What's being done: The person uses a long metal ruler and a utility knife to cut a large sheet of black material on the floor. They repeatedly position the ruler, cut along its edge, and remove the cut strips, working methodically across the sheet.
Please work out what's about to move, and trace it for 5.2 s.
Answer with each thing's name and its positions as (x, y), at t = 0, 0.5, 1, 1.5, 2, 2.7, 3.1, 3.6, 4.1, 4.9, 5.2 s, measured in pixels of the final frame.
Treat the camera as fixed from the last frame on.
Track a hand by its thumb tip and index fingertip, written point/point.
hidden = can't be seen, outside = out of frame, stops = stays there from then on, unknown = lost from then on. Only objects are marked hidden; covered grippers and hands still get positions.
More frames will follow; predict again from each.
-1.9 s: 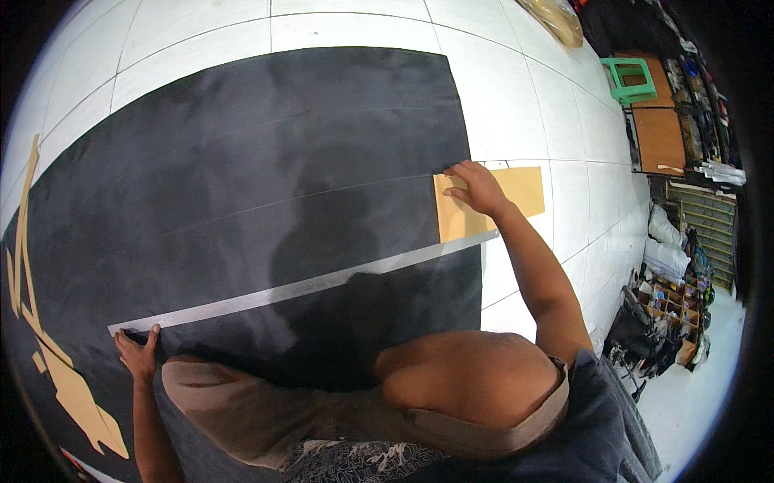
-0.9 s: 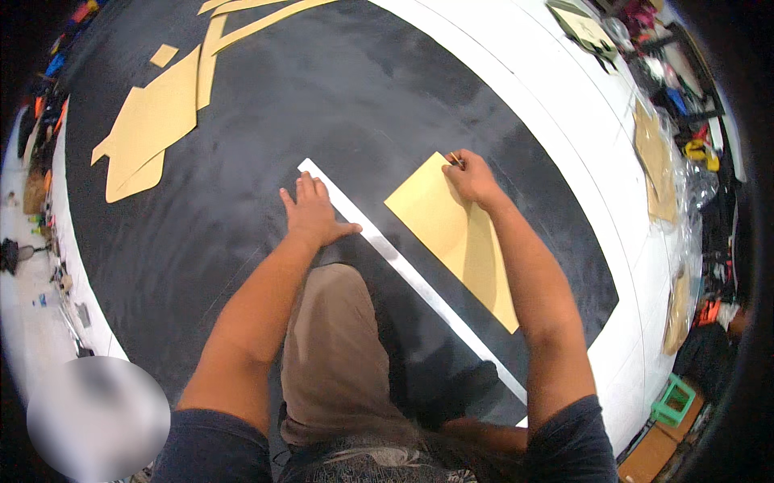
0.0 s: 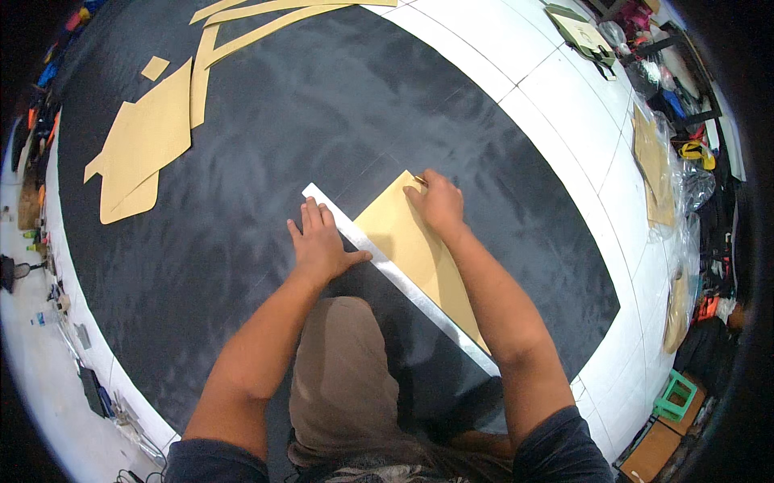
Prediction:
long metal ruler: (409, 290) (408, 290) (404, 283) (405, 282) (406, 280) (419, 290) (418, 294) (421, 302) (433, 319) (438, 331) (437, 333)
rectangular tan cardboard template: (429, 257) (428, 257) (464, 244) stops
thin pencil-like hand tool: (420, 180) (418, 182) (382, 193) (355, 203) (349, 202) (426, 291) hidden hidden hidden (488, 361) (511, 382)
right hand: (407, 190)/(421, 180) (406, 192)/(417, 181) (390, 178)/(394, 185) (346, 202)/(344, 197) (344, 203)/(344, 200) (428, 294)/(424, 286) (414, 282)/(405, 274) (463, 335)/(454, 326) (536, 387)/(532, 380) (483, 360)/(482, 353) (510, 381)/(508, 377)

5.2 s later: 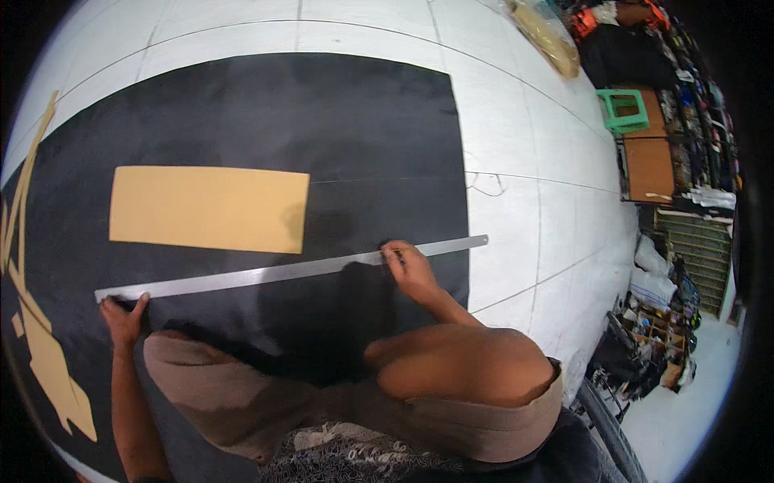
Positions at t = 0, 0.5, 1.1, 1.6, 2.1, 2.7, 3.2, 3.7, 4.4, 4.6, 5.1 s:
long metal ruler: (294, 269) (303, 270) (297, 272) (291, 271) (284, 269) (279, 319) stops
thin pencil-like hand tool: (392, 250) (481, 242) (413, 252) (408, 252) (403, 252) (413, 294) hidden hidden hidden hidden hidden
left hand: (142, 299)/(105, 297) (141, 296)/(104, 295) (141, 297)/(105, 295) (144, 295)/(106, 294) (149, 292)/(108, 287) (162, 358)/(134, 357) (193, 391)/(169, 395) (191, 396)/(170, 400) (185, 376)/(160, 381) (190, 374)/(161, 378) (182, 377)/(160, 377)
right hand: (388, 251)/(387, 247) (477, 237)/(473, 239) (414, 250)/(412, 248) (357, 264)/(354, 257) (400, 260)/(397, 251) (408, 299)/(406, 288) (415, 289)/(414, 273) (418, 313)/(420, 294) (434, 307)/(441, 292) (438, 303)/(445, 288) (433, 307)/(440, 293)

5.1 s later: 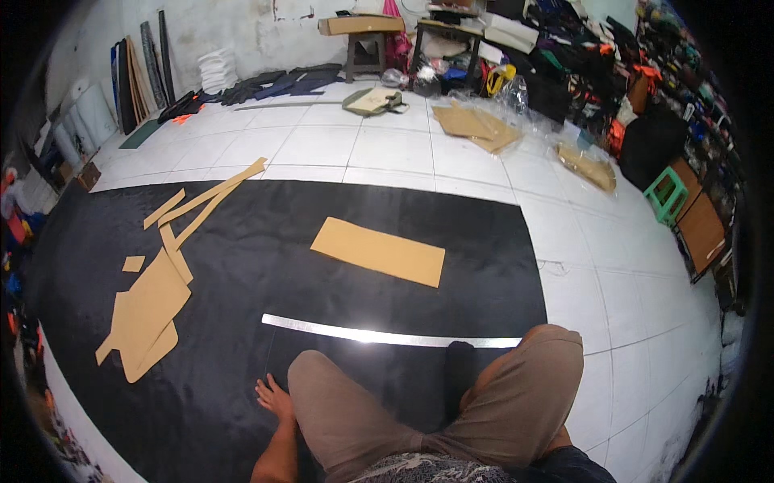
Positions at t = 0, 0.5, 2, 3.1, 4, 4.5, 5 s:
long metal ruler: (405, 341) (405, 341) (405, 341) (425, 375) (421, 374) (386, 354) (371, 342)
rectangular tan cardboard template: (380, 251) (380, 251) (542, 295) (558, 315) (557, 311) (476, 295) (384, 310)
thin pencil-like hand tool: hidden hidden (511, 278) (527, 301) (528, 301) (446, 283) (335, 271)
left hand: (291, 382)/(268, 375) (326, 295)/(308, 282) (374, 323)/(359, 308) (299, 351)/(262, 330) (299, 353)/(269, 338) (321, 350)/(275, 334) (330, 342)/(283, 329)
right hand: (523, 355)/(527, 345) (490, 303)/(488, 290) (509, 291)/(507, 279) (523, 315)/(524, 300) (527, 316)/(525, 301) (447, 288)/(443, 281) (333, 280)/(335, 274)

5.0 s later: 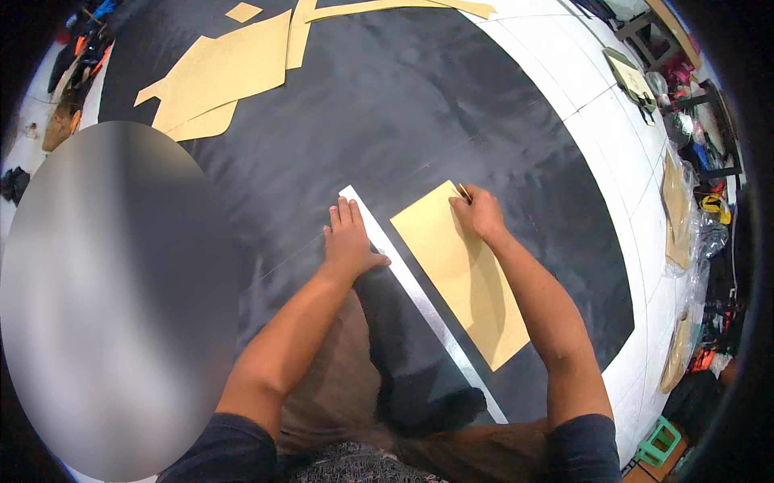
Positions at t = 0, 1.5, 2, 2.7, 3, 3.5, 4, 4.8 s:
long metal ruler: (423, 304) (419, 306) (419, 307) (435, 344) (427, 346) stops
rectangular tan cardboard template: (464, 272) (449, 271) (463, 286) (544, 426) stops
thin pencil-like hand tool: (464, 193) (444, 196) (460, 210) (554, 395) (551, 396) (550, 397) (550, 397) (560, 400)
left hand: (386, 262)/(349, 201) (383, 265)/(347, 202) (382, 265)/(346, 201) (354, 235)/(326, 180) (340, 227)/(314, 172) (341, 228)/(314, 172) (341, 228)/(312, 171) (352, 240)/(322, 181)
right hand: (454, 202)/(461, 194) (433, 207)/(444, 196) (449, 227)/(460, 213) (544, 400)/(554, 393) (542, 400)/(551, 396) (542, 401)/(551, 397) (541, 400)/(551, 395) (551, 399)/(562, 396)

